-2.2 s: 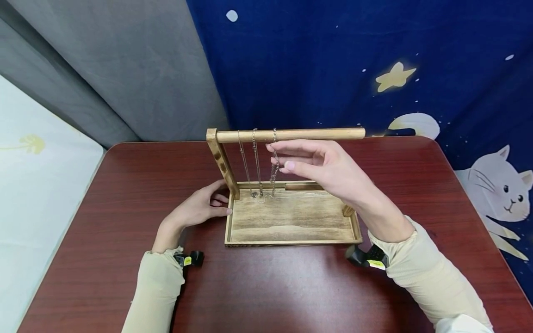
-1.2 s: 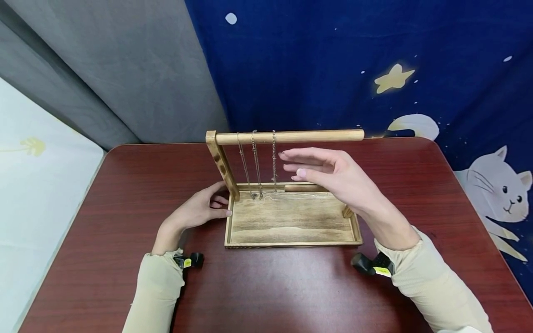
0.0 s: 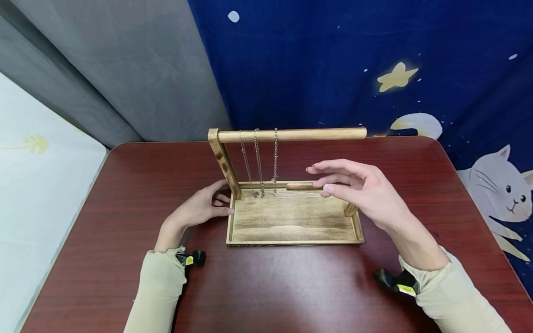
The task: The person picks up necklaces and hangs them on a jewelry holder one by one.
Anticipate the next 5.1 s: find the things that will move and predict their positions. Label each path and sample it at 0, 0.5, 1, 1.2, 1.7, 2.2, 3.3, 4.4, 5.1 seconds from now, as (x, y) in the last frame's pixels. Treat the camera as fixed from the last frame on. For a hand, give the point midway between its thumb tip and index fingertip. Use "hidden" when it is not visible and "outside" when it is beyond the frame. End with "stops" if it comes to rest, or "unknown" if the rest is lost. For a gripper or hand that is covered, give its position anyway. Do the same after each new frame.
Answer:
right hand: (315, 177) (321, 190) (320, 203) (320, 205) (319, 209) (316, 208) (306, 203) (299, 201) (301, 202)

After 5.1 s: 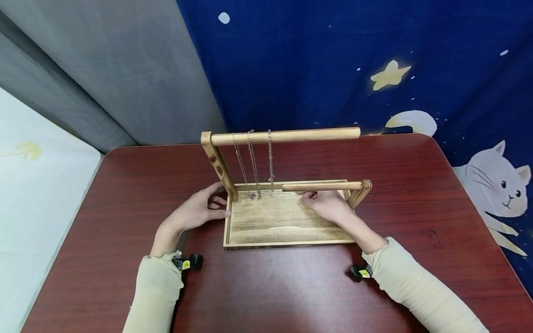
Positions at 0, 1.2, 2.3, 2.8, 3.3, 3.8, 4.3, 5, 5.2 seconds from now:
smooth bright silver chain: hidden (287, 197) (288, 198) (287, 201) (286, 202) (287, 203) (291, 205) (297, 211) (298, 213)

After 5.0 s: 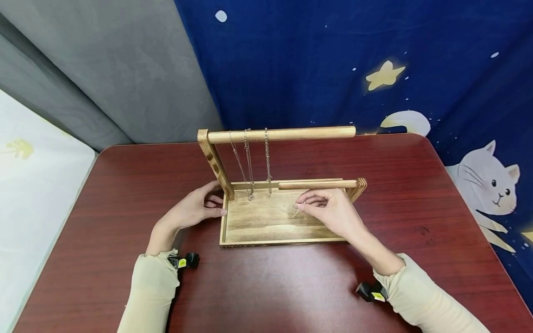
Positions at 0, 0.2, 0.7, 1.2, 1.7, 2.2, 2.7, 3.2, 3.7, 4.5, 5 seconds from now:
smooth bright silver chain: (293, 209) (294, 211) (301, 214) (313, 208) (322, 201) (334, 182) (345, 168) (355, 155) (357, 138) (331, 143) (319, 145)
right hand: (292, 206) (293, 208) (297, 206) (310, 199) (321, 193) (334, 179) (348, 162) (360, 142) (360, 127) (334, 126) (318, 130)

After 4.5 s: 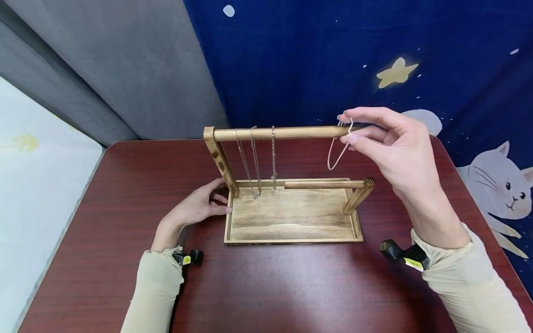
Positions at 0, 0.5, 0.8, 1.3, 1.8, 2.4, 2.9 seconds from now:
smooth bright silver chain: (340, 142) (327, 145) (316, 146) (306, 152) (302, 154) stops
right hand: (343, 125) (327, 130) (317, 133) (306, 143) (303, 149) (308, 156) (319, 163)

